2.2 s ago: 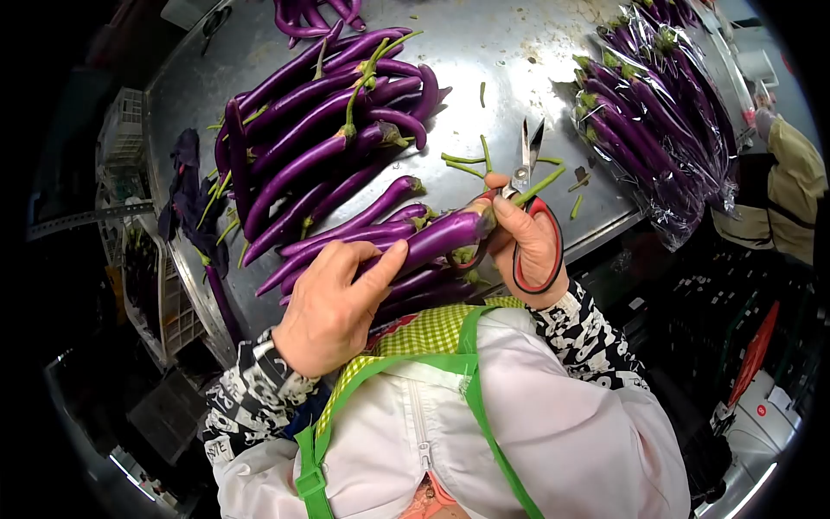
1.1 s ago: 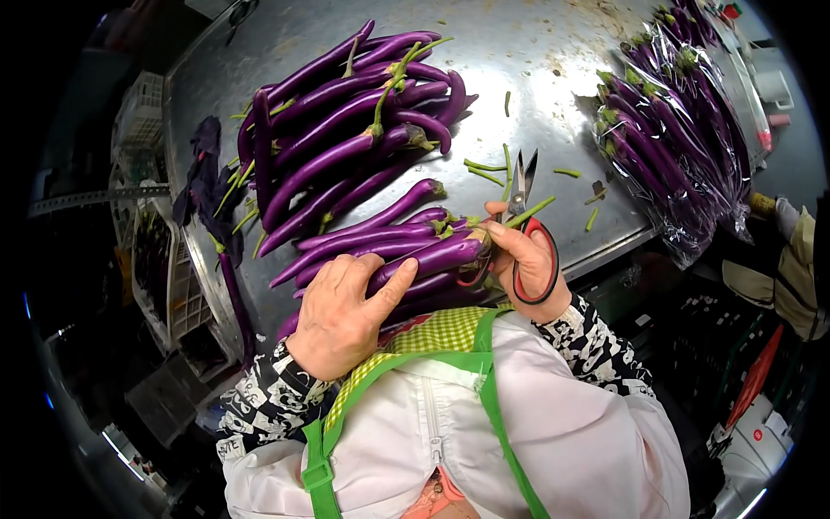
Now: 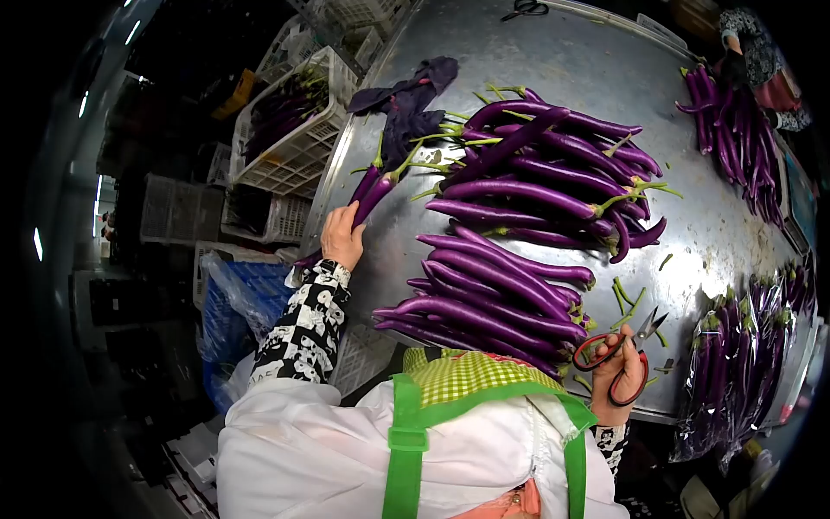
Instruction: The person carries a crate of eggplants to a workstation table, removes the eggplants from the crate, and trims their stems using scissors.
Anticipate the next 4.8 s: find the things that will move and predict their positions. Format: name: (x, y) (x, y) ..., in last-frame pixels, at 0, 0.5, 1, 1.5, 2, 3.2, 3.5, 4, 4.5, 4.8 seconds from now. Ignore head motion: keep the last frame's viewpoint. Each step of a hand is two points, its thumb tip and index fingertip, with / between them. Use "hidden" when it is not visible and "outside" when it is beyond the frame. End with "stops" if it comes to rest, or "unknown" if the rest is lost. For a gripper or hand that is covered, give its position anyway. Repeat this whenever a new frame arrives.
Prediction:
red-handled scissors: (629, 345) (621, 346) (624, 346) (618, 346) (616, 346) (632, 355) (633, 364) (611, 353) (636, 343) (631, 346)
slender purple eggplant: (359, 192) (356, 199) (330, 175) (319, 223) (335, 208) hidden hidden hidden hidden hidden
long dark purple eggplant: (508, 145) (508, 145) (508, 145) (508, 145) (508, 145) (519, 134) (469, 93) (562, 228) (596, 298) (591, 302)
left hand: (360, 224)/(358, 201) (349, 219)/(340, 208) (325, 200)/(318, 190) (293, 199)/(312, 184) (340, 220)/(329, 179) (482, 180)/(480, 157) (452, 138)/(444, 118) (559, 222)/(566, 207) (609, 289)/(616, 285) (609, 296)/(615, 293)
right hand: (633, 341)/(624, 326) (623, 341)/(615, 326) (624, 341)/(615, 328) (620, 340)/(610, 325) (620, 341)/(610, 326) (628, 353)/(622, 338) (630, 366)/(623, 350) (597, 360)/(608, 347) (616, 346)/(642, 343) (614, 347)/(635, 349)

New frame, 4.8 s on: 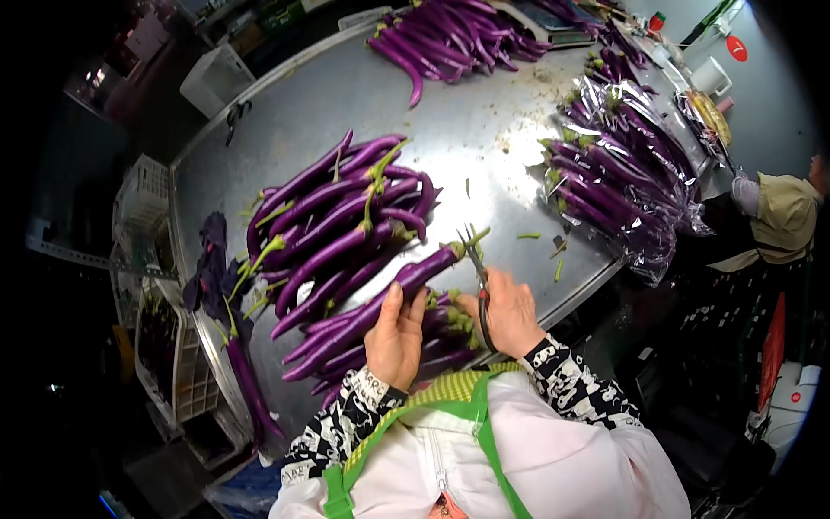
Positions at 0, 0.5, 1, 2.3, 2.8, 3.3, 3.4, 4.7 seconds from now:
red-handled scissors: (481, 282) (515, 279) (544, 254) stops
bunch of trimmed eggplants: (425, 337) (425, 337) (425, 337) (391, 333) (394, 328) (397, 318) (396, 319) (464, 265)
left hand: (391, 286)/(401, 276) (387, 277)/(410, 274) (373, 320)/(362, 294) (374, 332)/(358, 297) (368, 338)/(369, 314) (373, 343)/(383, 323) (374, 342)/(387, 321) (495, 219)/(477, 211)
right hand: (462, 300)/(487, 280) (501, 278)/(520, 277) (496, 342)/(496, 332) (420, 398)/(408, 397) (395, 385)/(400, 394) (404, 357)/(390, 360) (403, 360)/(390, 360) (517, 217)/(496, 224)

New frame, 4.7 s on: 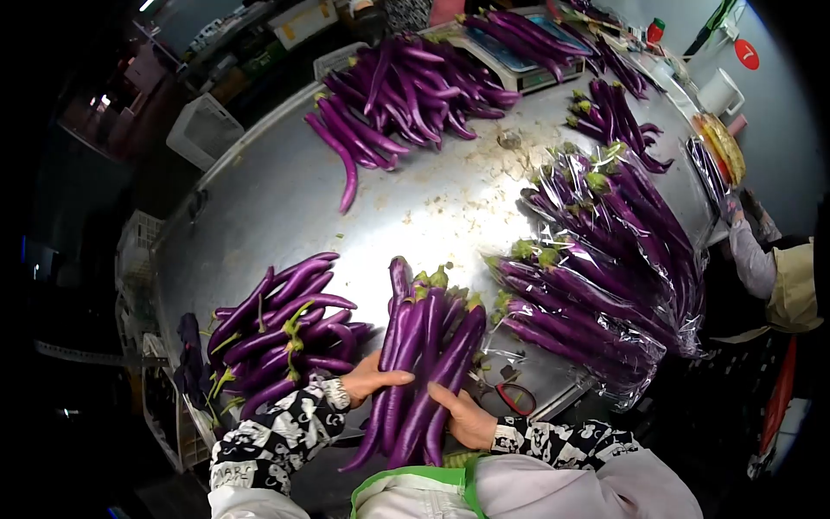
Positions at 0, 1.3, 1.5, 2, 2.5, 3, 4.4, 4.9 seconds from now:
red-handled scissors: (499, 389) (499, 389) (499, 389) (499, 389) (499, 389) (499, 389) (499, 389) (476, 365)
bunch of trimmed eggplants: (419, 370) (394, 416) (391, 416) (379, 380) (269, 248) (325, 121) (345, 160) (345, 160)
left hand: (411, 378)/(406, 350) (380, 400)/(404, 389) (380, 406)/(403, 394) (356, 422)/(367, 366) (265, 258)/(272, 222) (306, 101)/(314, 104) (272, 420)/(264, 409) (269, 407)/(266, 397)
right hand: (428, 386)/(417, 376) (413, 429)/(400, 421) (412, 432)/(403, 421) (409, 417)/(400, 395) (299, 242)/(282, 243) (320, 87)/(335, 94) (457, 402)/(462, 364) (460, 400)/(481, 377)

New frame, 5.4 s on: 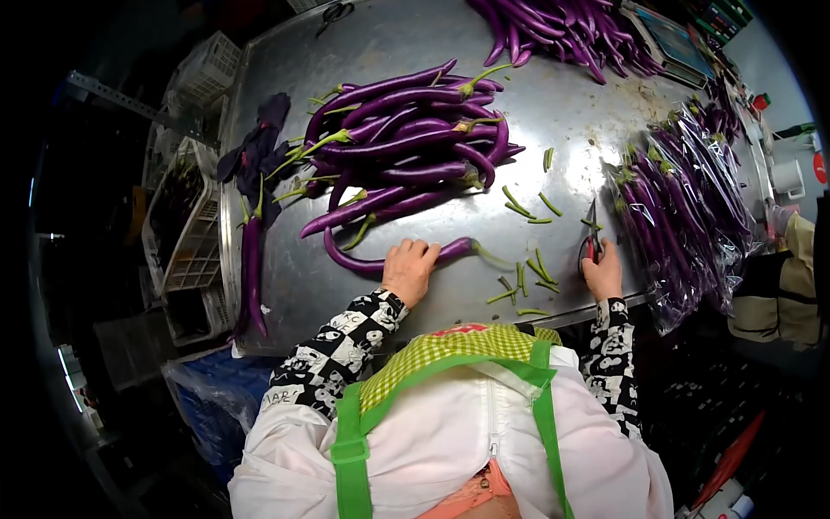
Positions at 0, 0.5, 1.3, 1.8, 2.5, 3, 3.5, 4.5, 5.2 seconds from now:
red-handled scissors: (593, 236) (546, 282) (526, 291) (497, 260) (531, 294) (508, 251) (530, 272) (538, 236) (544, 274)
curved purple eggplant: (396, 263) (423, 266) (423, 266) (421, 258) (429, 299) (438, 295) stops
thick purple eggplant: hidden (386, 190) (414, 231) (390, 238) (390, 238) (392, 238) (429, 265) (438, 247) (438, 247)
thin pointed purple eggplant: hidden hidden (423, 199) (423, 199) (423, 199) (423, 199) (423, 199) (436, 226) (435, 255)
left hand: (431, 266)/(436, 248) (419, 186)/(427, 167) (438, 235)/(430, 219) (441, 267)/(428, 236) (432, 310)/(440, 292) (420, 241)/(418, 221) (465, 264)/(462, 238) (437, 239)/(440, 216) (435, 202)/(421, 174)
right hand: (589, 260)/(607, 238) (530, 294)/(539, 281) (519, 290)/(523, 306) (485, 253)/(487, 275) (525, 292)/(527, 313) (501, 236)/(500, 265) (525, 273)/(544, 298) (526, 241)/(539, 244) (534, 284)/(546, 288)

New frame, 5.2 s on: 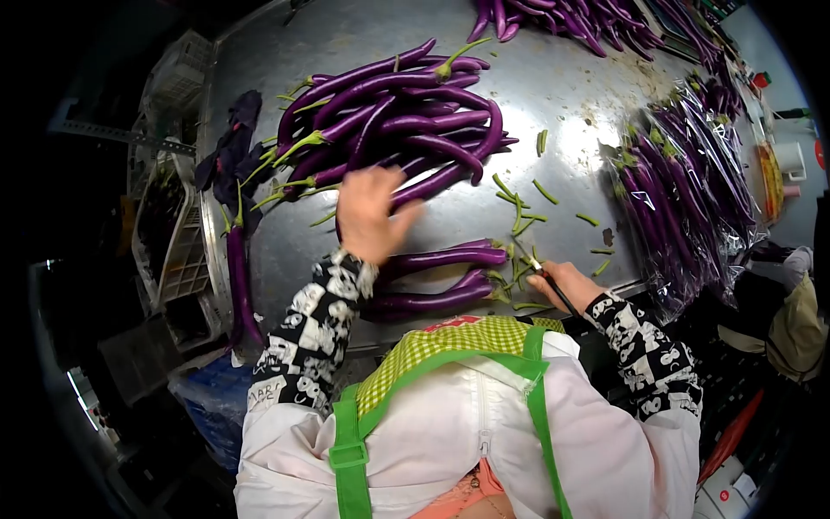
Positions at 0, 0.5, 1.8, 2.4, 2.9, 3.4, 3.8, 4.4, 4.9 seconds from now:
red-handled scissors: (541, 270) (545, 256) (546, 267) (554, 267) (531, 276) (535, 251) (542, 272) (549, 253) (545, 240)
slim dark purple eggplant: (362, 145) (380, 191) (438, 256) (435, 276) (435, 276) hidden hidden hidden hidden
long thick purple eggplant: hidden (378, 189) (378, 189) (385, 193) (244, 244) (412, 239) (424, 269) (445, 276) (445, 276)
glossy purple eggplant: hidden (388, 113) (388, 113) (388, 113) (388, 113) (388, 113) (388, 113) (404, 108) (451, 209)
left hand: (418, 203)/(401, 175) (373, 208)/(369, 185) (443, 269)/(446, 246) (368, 200)/(373, 173) (188, 246)/(196, 223) (355, 225)/(368, 221) (391, 265)/(416, 286) (391, 117)/(413, 96) (440, 225)/(452, 193)
right hand: (530, 282)/(543, 283) (533, 262)/(548, 263) (538, 281)/(545, 276) (543, 275)/(558, 271) (521, 294)/(518, 272) (520, 254)/(530, 259) (531, 278)/(546, 287) (534, 260)/(545, 264) (528, 244)/(537, 243)

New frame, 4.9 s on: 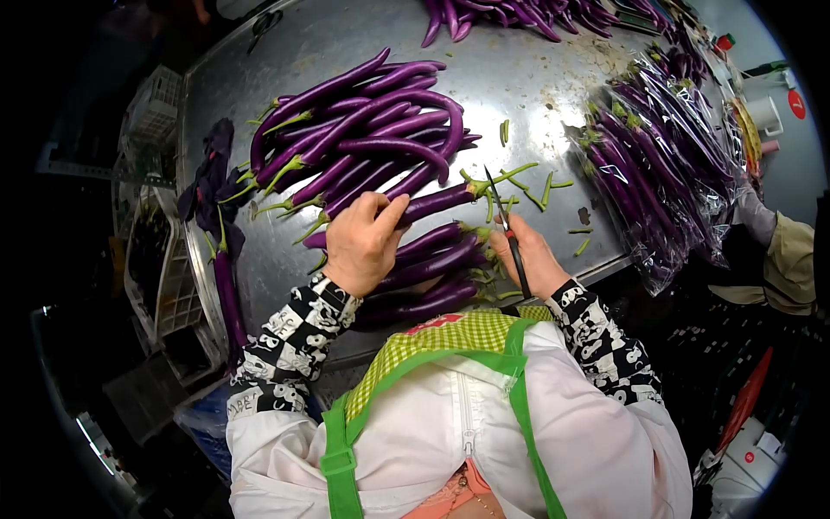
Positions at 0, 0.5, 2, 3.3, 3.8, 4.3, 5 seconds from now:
red-handled scissors: (507, 228) (518, 255) (485, 238) (533, 252) (498, 258) (503, 246) (521, 263)
glossy purple eggplant: (409, 211) (423, 252) (403, 259) (403, 259) hidden hidden hidden
long purple eggplant with bent tip: (396, 191) (396, 191) (318, 239) (418, 272) stops
hooked purple eggplant: (421, 99) (421, 99) (421, 99) (437, 156) (241, 177) (355, 232) (376, 258)
left hand: (401, 228)/(407, 197) (411, 263)/(405, 247) (262, 245)/(285, 233) (389, 205)/(389, 186) (284, 170)/(255, 142) (365, 224)/(373, 214) (412, 270)/(419, 266)
right hand: (490, 235)/(501, 232) (506, 261)/(521, 268) (486, 242)/(463, 242) (526, 253)/(527, 273) (492, 273)/(486, 259) (488, 257)/(492, 241) (512, 271)/(533, 271)

